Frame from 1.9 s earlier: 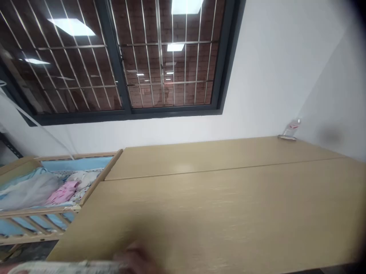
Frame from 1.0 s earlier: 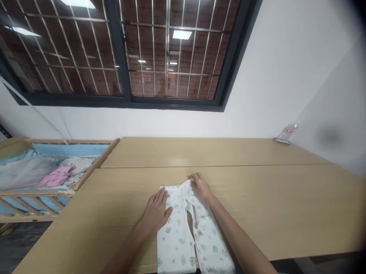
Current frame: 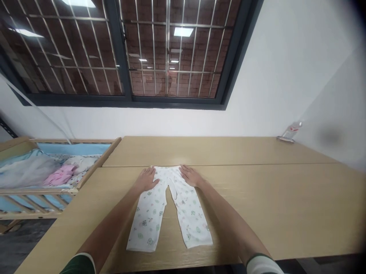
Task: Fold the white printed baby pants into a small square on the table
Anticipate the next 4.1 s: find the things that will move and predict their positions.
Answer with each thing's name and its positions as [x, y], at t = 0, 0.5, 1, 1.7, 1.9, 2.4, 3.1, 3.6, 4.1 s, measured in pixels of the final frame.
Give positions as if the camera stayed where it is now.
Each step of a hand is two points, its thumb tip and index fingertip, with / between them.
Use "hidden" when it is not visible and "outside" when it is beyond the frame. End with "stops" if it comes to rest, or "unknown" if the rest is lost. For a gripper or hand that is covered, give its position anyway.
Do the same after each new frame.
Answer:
white printed baby pants: [170, 199] [166, 201] [165, 201] [153, 205] [146, 205] [145, 207] [145, 203] stops
left hand: [158, 178]/[157, 169] [213, 238]/[203, 233] [211, 246]/[206, 244] [169, 233]/[173, 250] [147, 238]/[150, 256] [127, 242]/[124, 255] [145, 264]/[147, 246] [146, 264]/[147, 244] unknown
right hand: [182, 174]/[179, 168] [181, 165]/[182, 166] [182, 168]/[182, 169] [169, 162]/[169, 161] [157, 162]/[157, 159] [150, 163]/[152, 163] [129, 249]/[118, 235] [148, 180]/[146, 172] [150, 178]/[147, 168]

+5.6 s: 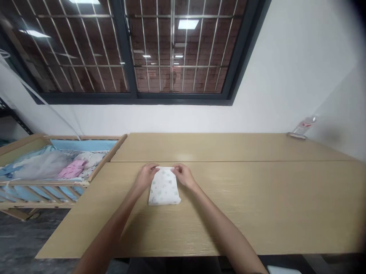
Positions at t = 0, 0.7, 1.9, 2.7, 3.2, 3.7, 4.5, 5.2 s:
white printed baby pants: [164, 187] [164, 185] [165, 186] [170, 183] [169, 179] [169, 177] [170, 178] [172, 181]
left hand: [158, 167]/[160, 166] [171, 200]/[165, 188] [158, 205]/[160, 200] [161, 187]/[163, 185] [159, 177]/[158, 177] [174, 183]/[168, 172] [168, 187]/[168, 175] unknown
right hand: [172, 169]/[172, 168] [164, 177]/[160, 168] [171, 180]/[166, 174] [178, 184]/[176, 183] [179, 173]/[180, 167] [170, 181]/[169, 170] [178, 186]/[174, 171] [172, 169]/[175, 163]

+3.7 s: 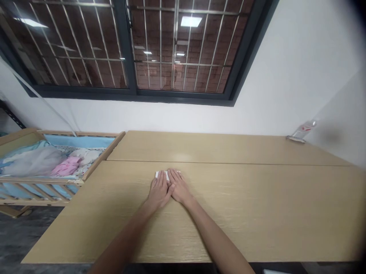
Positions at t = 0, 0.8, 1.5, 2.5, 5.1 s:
right hand: [168, 182]/[167, 171] [176, 187]/[172, 172] [171, 170]/[174, 163] [167, 184]/[161, 176] unknown

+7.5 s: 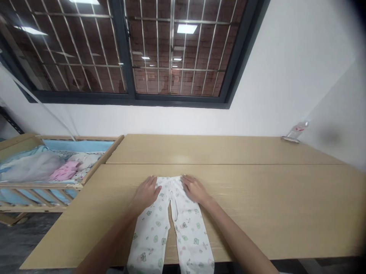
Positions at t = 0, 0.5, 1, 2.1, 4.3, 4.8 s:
white printed baby pants: [170, 218] [170, 205] [170, 199] [161, 203] [151, 201] [151, 201]
left hand: [159, 185]/[158, 178] [162, 179]/[157, 170] [194, 207]/[187, 203] [186, 230]/[182, 245] unknown
right hand: [184, 183]/[180, 179] [182, 174]/[179, 169] [184, 163]/[183, 163] [173, 158]/[175, 156] [152, 177]/[149, 169] [162, 171]/[157, 165]

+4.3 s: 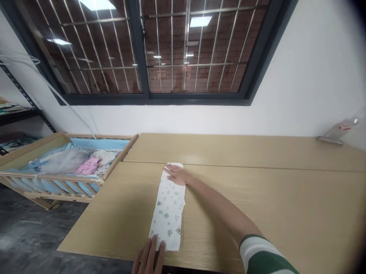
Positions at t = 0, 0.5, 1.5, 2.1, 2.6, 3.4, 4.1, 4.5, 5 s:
white printed baby pants: [170, 207] [170, 207] [191, 221] [189, 192] [187, 189] [187, 189] [188, 189] [188, 184] [187, 181]
right hand: [167, 177]/[163, 169] [177, 171]/[171, 166] [208, 261]/[197, 258] [195, 176]/[193, 173] [190, 181]/[188, 169] [181, 182]/[176, 172] [197, 212]/[192, 197] [197, 185]/[197, 188] [197, 178]/[199, 173]

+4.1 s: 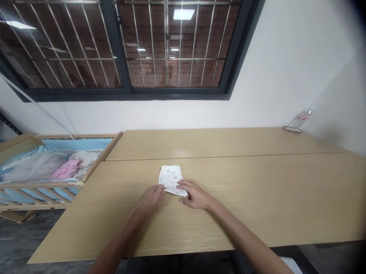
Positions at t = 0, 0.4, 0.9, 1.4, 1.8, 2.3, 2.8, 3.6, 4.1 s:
white printed baby pants: [172, 180] [172, 176] [172, 174] [172, 173] [172, 173] [173, 174] [171, 168] [169, 177] [169, 177]
left hand: [162, 191]/[166, 191] [163, 182]/[163, 182] [162, 173]/[161, 174] [179, 179]/[174, 164] [173, 182]/[168, 168] [167, 181]/[170, 170] [163, 171]/[161, 168] [177, 198]/[176, 187] [178, 198]/[174, 185]
right hand: [180, 200]/[176, 187] [181, 176]/[181, 179] [181, 170]/[183, 165] [171, 178]/[169, 165] [177, 176]/[178, 165] [180, 181]/[177, 166] [179, 164]/[179, 157] [165, 184]/[157, 176] [169, 176]/[162, 169]

